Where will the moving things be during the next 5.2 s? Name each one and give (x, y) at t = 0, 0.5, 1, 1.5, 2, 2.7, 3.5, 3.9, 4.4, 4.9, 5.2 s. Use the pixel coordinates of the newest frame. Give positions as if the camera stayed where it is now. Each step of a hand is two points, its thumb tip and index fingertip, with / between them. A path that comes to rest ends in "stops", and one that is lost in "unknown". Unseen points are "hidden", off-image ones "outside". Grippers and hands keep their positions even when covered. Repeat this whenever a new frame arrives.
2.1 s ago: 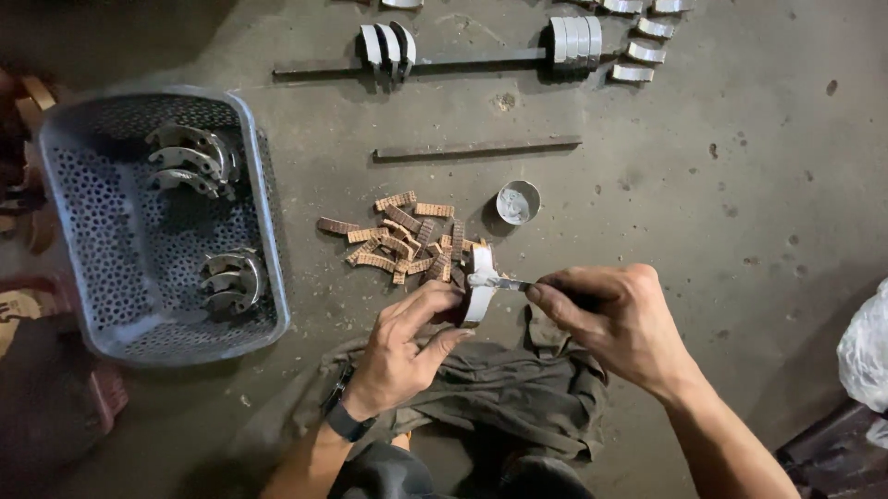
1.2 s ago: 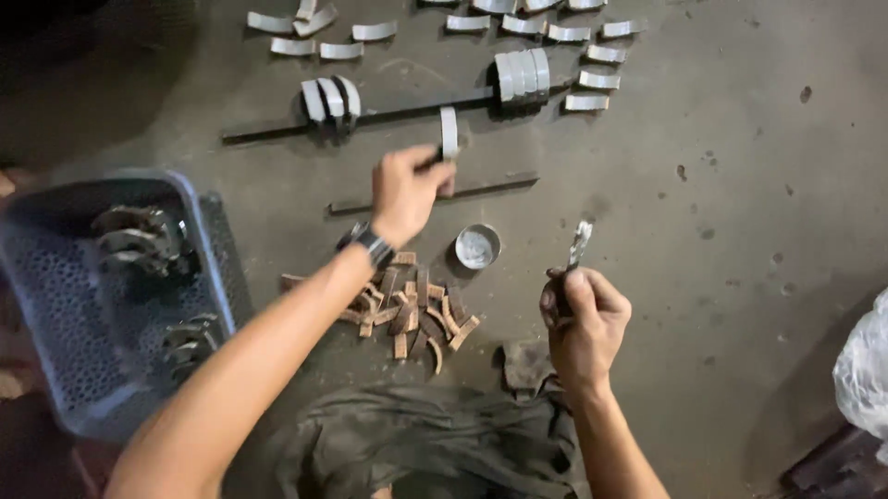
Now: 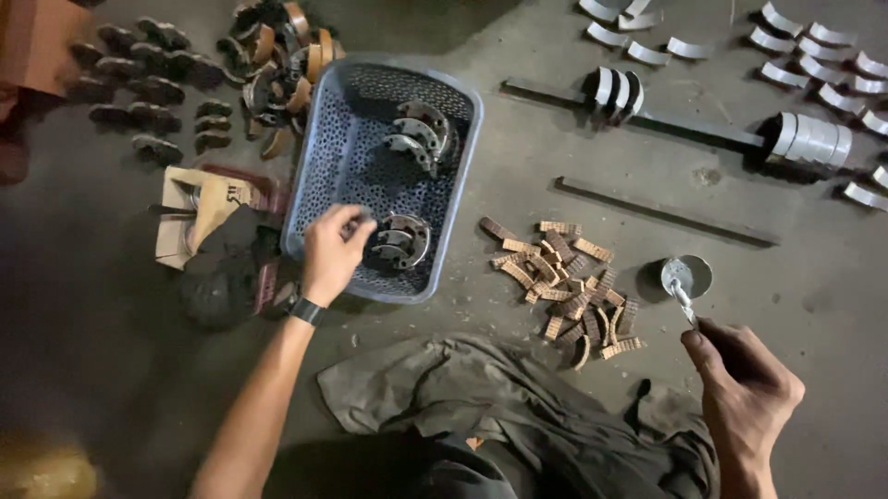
metal spatula with dark handle: (690, 313) (688, 320) (700, 369) (706, 363) (706, 396) (715, 383) (791, 315) (807, 313) (767, 303) (718, 309) (717, 320)
curved metal brake shoe: (390, 252) (419, 236) (648, 317) (677, 341) (689, 347) (694, 380) (710, 303) (761, 137) (794, 147) stops
left hand: (372, 222)/(365, 214) (413, 266)/(408, 251) (629, 366)/(630, 330) (646, 393)/(645, 360) (649, 396)/(636, 363) (629, 405)/(638, 378) (651, 347)/(662, 338) (730, 170)/(728, 163) (673, 205)/(672, 191) (392, 236)/(384, 232) (421, 281)/(398, 273)
right hand: (696, 335)/(703, 325) (696, 338)/(709, 325) (733, 388)/(724, 382) (721, 388)/(707, 378) (723, 416)/(723, 405) (737, 404)/(725, 395) (781, 336)/(796, 319) (795, 334)/(800, 320) (773, 325)/(776, 310) (717, 328)/(735, 318) (715, 337)/(731, 324)

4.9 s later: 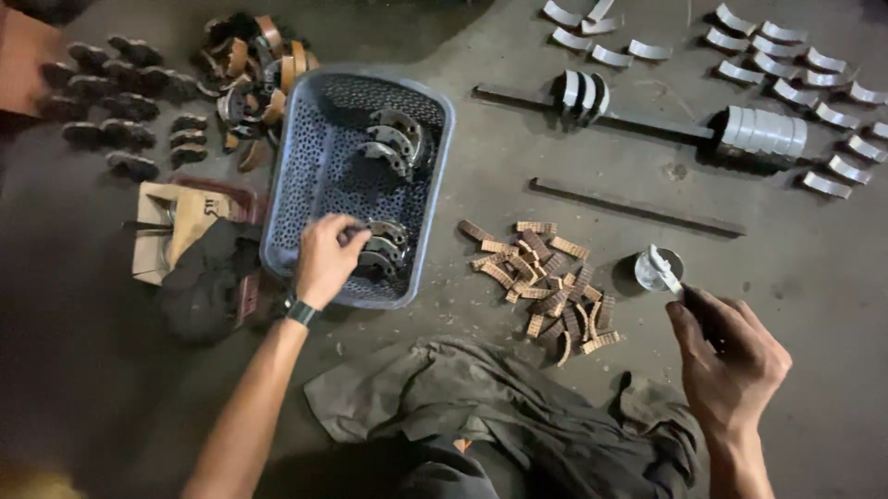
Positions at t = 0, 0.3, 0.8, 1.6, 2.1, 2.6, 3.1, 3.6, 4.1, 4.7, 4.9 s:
metal spatula with dark handle: (677, 286) (676, 296) (682, 327) (682, 354) (680, 377) (688, 370) (718, 357) (739, 334) (727, 316) (644, 301) (635, 309)
curved metal brake shoe: (375, 261) (372, 262) (442, 301) (644, 322) (655, 329) (665, 360) (661, 364) (701, 144) (727, 140) stops
left hand: (367, 233)/(359, 229) (399, 277)/(376, 270) (437, 311)/(445, 294) (614, 371)/(613, 349) (616, 378)/(609, 351) (609, 397)/(619, 367) (610, 398)/(618, 369) (677, 169)/(675, 162) (662, 188)/(666, 171) (381, 267)/(367, 263) (401, 273)/(380, 269)
right hand: (677, 304)/(692, 294) (675, 312)/(689, 300) (689, 340)/(708, 326) (696, 371)/(685, 370) (695, 397)/(697, 386) (703, 382)/(696, 382) (711, 380)/(696, 383) (745, 348)/(721, 344) (732, 327)/(716, 327) (646, 312)/(658, 295) (638, 320)/(650, 303)

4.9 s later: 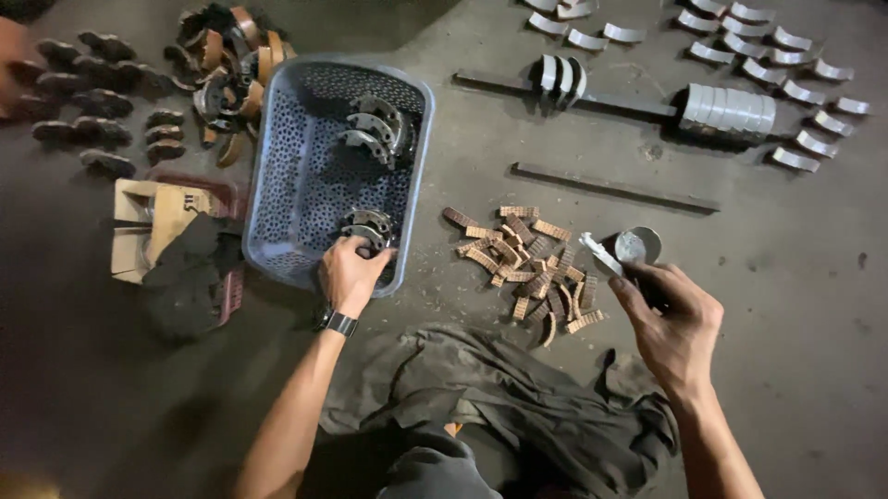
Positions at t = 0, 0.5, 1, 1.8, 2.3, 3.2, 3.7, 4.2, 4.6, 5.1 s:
metal spatula with dark handle: (617, 269) (647, 297) (621, 341) (657, 338) (670, 337) (722, 308) (696, 275) (622, 284) (630, 307) (622, 347)
curved metal brake shoe: (362, 234) (486, 254) (618, 301) (628, 303) (630, 338) (677, 120) (686, 113) stops
curved metal brake shoe: hidden hidden (382, 223) (382, 223) (382, 223) (382, 223) (374, 225) (367, 226) (379, 240) (592, 305)
left hand: (392, 250)/(370, 247) (487, 302)/(488, 285) (600, 354)/(591, 323) (603, 352)/(590, 324) (587, 370)/(591, 345) (656, 151)/(648, 126) (542, 165)/(540, 146) (390, 236)/(370, 233) (375, 271)/(382, 262) (586, 360)/(579, 332)
right hand: (620, 278)/(631, 262) (655, 317)/(668, 299) (641, 354)/(634, 364) (675, 358)/(675, 346) (687, 346)/(677, 341) (729, 319)/(709, 315) (710, 292)/(698, 298) (625, 295)/(639, 280) (635, 319)/(650, 305) (639, 363)/(631, 363)

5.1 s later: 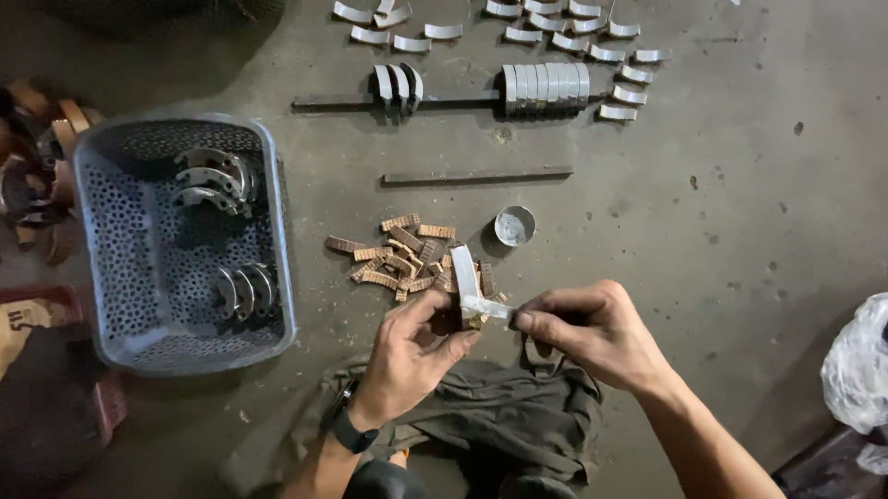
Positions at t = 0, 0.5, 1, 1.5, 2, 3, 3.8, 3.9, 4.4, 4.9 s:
metal spatula with dark handle: (508, 313) (533, 310) (531, 295) (526, 318) (533, 313) (528, 334) (527, 330) (537, 323) (524, 329) (550, 316)
curved metal brake shoe: (466, 284) (473, 293) (482, 297) (479, 295) (477, 290) (483, 295) (494, 300) (488, 300) (490, 302) (505, 330)
left hand: (476, 338)/(464, 314) (475, 347)/(460, 328) (481, 353)/(470, 329) (483, 345)/(467, 331) (481, 342)/(464, 322) (485, 348)/(473, 330) (493, 352)/(480, 326) (486, 352)/(471, 329) (487, 352)/(476, 326) (482, 372)/(481, 340)
right hand: (524, 322)/(521, 324) (547, 320)/(543, 323) (539, 309)/(540, 288) (548, 330)/(546, 313) (552, 329)/(549, 321) (553, 344)/(548, 329) (545, 343)/(538, 339) (554, 337)/(550, 331) (549, 342)/(546, 324) (565, 323)/(562, 319)

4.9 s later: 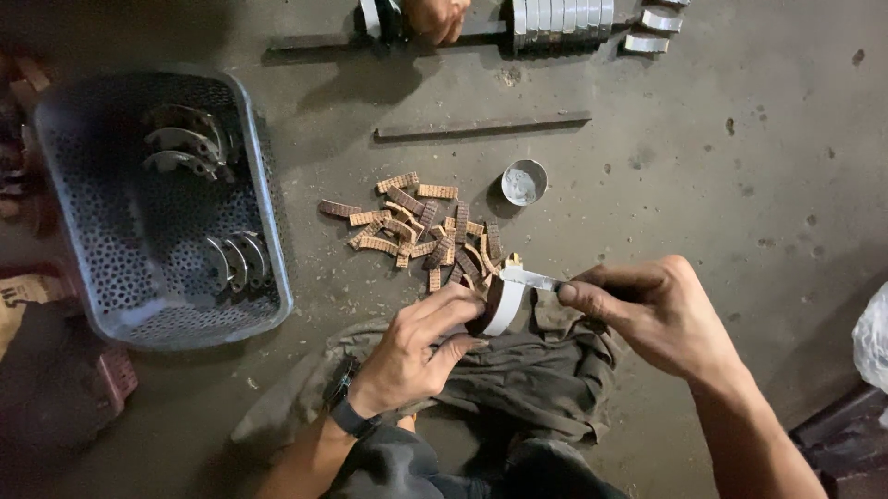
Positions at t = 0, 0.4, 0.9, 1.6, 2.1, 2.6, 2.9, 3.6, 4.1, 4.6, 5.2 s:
metal spatula with dark handle: (554, 284) (588, 248) (583, 178) (579, 175) (573, 181) (558, 210) (568, 195) (552, 182) (536, 199) (552, 268) (554, 261)
curved metal brake shoe: (504, 301) (486, 258) (487, 111) (504, 15) stops
curved metal brake shoe: (218, 263) (218, 263) (218, 263) (218, 263) (218, 263) (218, 263) (218, 263) (207, 263) (197, 257) (461, 235) (485, 240)
left hand: (479, 344)/(478, 312) (479, 316)/(483, 292) (477, 152)/(481, 153) (472, 91)/(478, 77) (529, 211)/(517, 131) (523, 195)/(561, 153) (529, 214)/(525, 124) (221, 286)/(201, 269) (213, 283)/(198, 270) (475, 294)/(464, 271) (493, 299)/(482, 274)
right hand: (571, 292)/(567, 286) (597, 263)/(592, 267) (587, 195)/(591, 175) (590, 188)/(593, 174) (581, 191)/(581, 188) (580, 209)/(569, 208) (582, 205)/(575, 210) (561, 194)/(575, 194) (540, 208)/(560, 191) (572, 275)/(567, 268) (578, 274)/(573, 268)

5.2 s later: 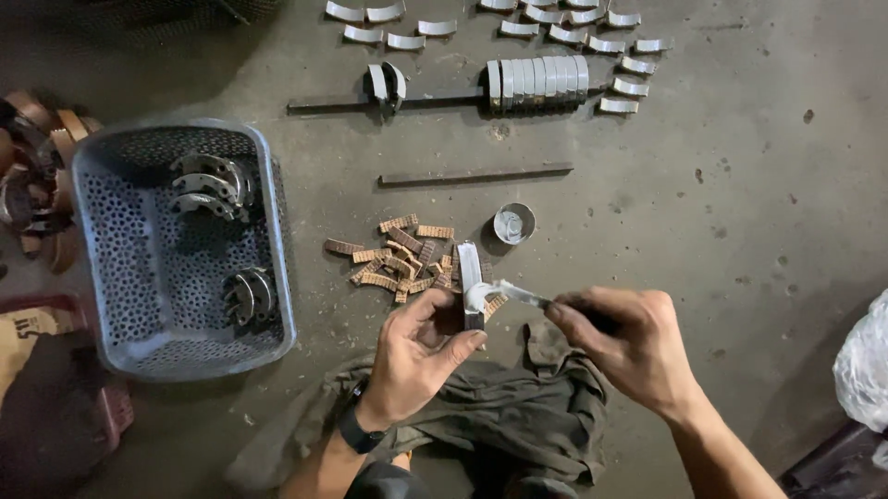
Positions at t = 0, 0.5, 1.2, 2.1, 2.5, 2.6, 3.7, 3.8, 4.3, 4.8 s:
metal spatula with dark handle: (538, 301) (527, 321) (546, 305) (567, 258) (550, 245) (539, 241) (553, 285) (551, 312) (538, 307) (540, 335)
curved metal brake shoe: (470, 283) (486, 289) (504, 318) (485, 82) stops
curved metal brake shoe: (246, 297) (246, 297) (246, 297) (246, 297) (246, 297) (246, 297) (436, 280) (464, 287) (494, 298) (500, 298)
left hand: (481, 336)/(471, 313) (490, 345)/(470, 321) (488, 363)/(480, 335) (484, 110)/(471, 94) (470, 155)/(465, 136) (415, 198)/(410, 185) (434, 324)/(431, 299) (466, 336)/(455, 309) (502, 353)/(490, 328) (501, 354)/(481, 330)
right hand: (560, 313)/(556, 307) (552, 332)/(550, 324) (562, 313)/(558, 312) (577, 267)/(567, 268) (559, 257)/(550, 257) (552, 255)/(545, 257) (577, 291)/(573, 289) (578, 315)/(573, 312) (553, 327)/(545, 322) (563, 348)/(564, 336)

